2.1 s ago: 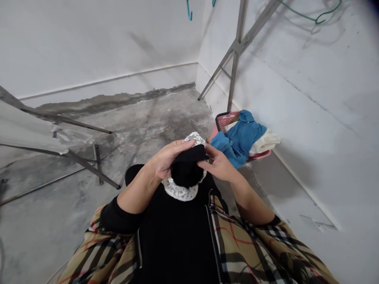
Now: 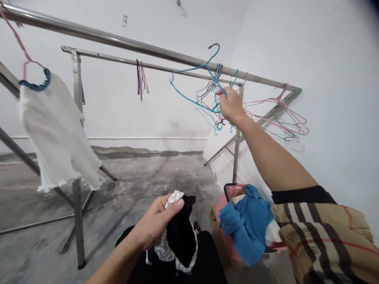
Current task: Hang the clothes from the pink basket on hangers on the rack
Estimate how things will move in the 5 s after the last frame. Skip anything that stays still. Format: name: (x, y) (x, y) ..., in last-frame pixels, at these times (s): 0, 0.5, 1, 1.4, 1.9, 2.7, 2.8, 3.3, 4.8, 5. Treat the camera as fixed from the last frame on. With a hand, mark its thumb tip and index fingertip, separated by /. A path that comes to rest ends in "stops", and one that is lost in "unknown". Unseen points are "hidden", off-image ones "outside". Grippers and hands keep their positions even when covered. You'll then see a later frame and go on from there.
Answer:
black top with white lace collar: (176, 235) (181, 219) (190, 209) (205, 222) (200, 218) (207, 220) (207, 217) (187, 210) (195, 210) (196, 211)
blue hanger: (201, 85) (210, 179) (235, 235) (220, 227) (223, 226) (232, 215) (232, 211) (217, 192) (192, 186) (194, 188)
left hand: (187, 201)/(182, 212) (180, 186)/(175, 192) (187, 188)/(177, 198) (204, 204)/(201, 211) (193, 190)/(195, 188) (201, 204)/(206, 199) (199, 199)/(203, 198) (182, 191)/(187, 185) (160, 195)/(162, 193) (161, 198)/(164, 194)
right hand: (222, 97)/(217, 96) (225, 209)/(227, 207) (246, 238)/(237, 237) (222, 224)/(213, 226) (232, 226)/(224, 226) (224, 211)/(221, 221) (226, 209)/(220, 214) (213, 223)/(213, 222) (223, 200)/(221, 187) (225, 195)/(217, 190)

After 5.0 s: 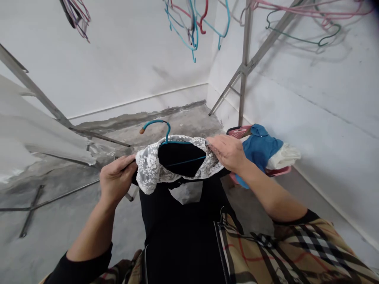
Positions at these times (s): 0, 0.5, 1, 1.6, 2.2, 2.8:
black top with white lace collar: (178, 166) (185, 167) (184, 167) (187, 163) (182, 165) (182, 169)
blue hanger: (171, 144) (190, 141) (187, 143) (183, 138) (172, 142) (166, 141)
left hand: (138, 161)/(142, 157) (146, 158)/(148, 154) (127, 148)/(125, 146) (159, 154)/(160, 151) (159, 140)/(161, 146) (147, 134)/(150, 134)
right hand: (209, 145)/(203, 140) (201, 143)/(195, 144) (206, 142)/(200, 140) (200, 142)/(194, 139) (200, 141)/(195, 143) (197, 165)/(194, 162)

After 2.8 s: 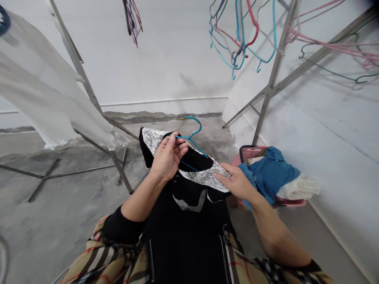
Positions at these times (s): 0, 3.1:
black top with white lace collar: (192, 174) (160, 128)
left hand: (174, 133)/(176, 134) (181, 159)/(175, 158)
right hand: (214, 173)/(210, 170) (266, 175)/(270, 175)

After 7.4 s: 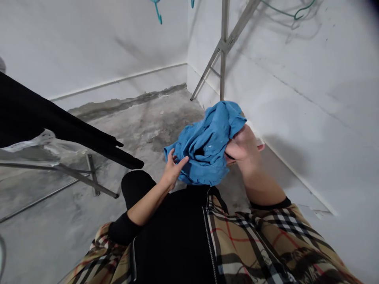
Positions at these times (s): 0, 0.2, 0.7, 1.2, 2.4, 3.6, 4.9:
blue blouse: (206, 144) (202, 144) (189, 140) (160, 147) (171, 145) (78, 205) (162, 163)
left hand: (188, 155)/(174, 148) (190, 153)/(185, 154) (151, 120)/(163, 121) (150, 103)/(165, 106) (120, 111)/(120, 114) (56, 129)/(75, 138) (165, 141)/(167, 136)
right hand: (223, 112)/(211, 118) (229, 108)/(210, 116) (237, 120)/(219, 117) (210, 141)/(210, 129) (203, 94)/(193, 91) outside (194, 149)/(185, 148)

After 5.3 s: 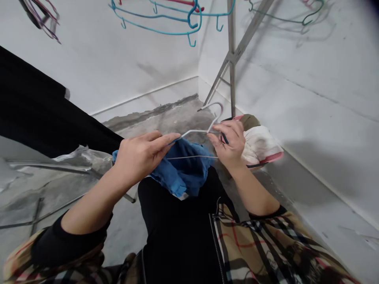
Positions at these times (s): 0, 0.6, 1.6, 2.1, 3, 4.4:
blue blouse: (181, 167) (175, 166) (177, 163) (181, 162) (170, 154) (186, 155)
white wire hanger: (198, 138) (181, 135) (164, 128) (170, 128) (153, 121) (166, 113)
left hand: (172, 144)/(177, 135) (149, 142)/(150, 132) (130, 141)/(131, 133) (138, 146)/(142, 138) (126, 130)/(124, 127) (136, 131)/(129, 118)
right hand: (212, 136)/(215, 135) (213, 151)/(212, 145) (225, 142)/(224, 137) (234, 132)/(233, 127) (206, 129)/(203, 122) (206, 120)/(197, 113)

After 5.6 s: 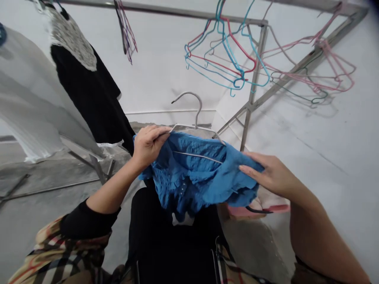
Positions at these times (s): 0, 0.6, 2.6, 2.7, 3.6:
blue blouse: (198, 174) (178, 138) (169, 141) stops
white wire hanger: (197, 136) (166, 31) hidden hidden hidden
white lace garment: (281, 186) (281, 186) hidden (262, 173) (278, 143)
left hand: (169, 134)/(172, 131) (168, 139)/(157, 120) (205, 171)/(203, 172) (205, 172)/(203, 173) (244, 212)/(231, 168)
right hand: (240, 170)/(234, 159) (219, 77)/(216, 98) unknown

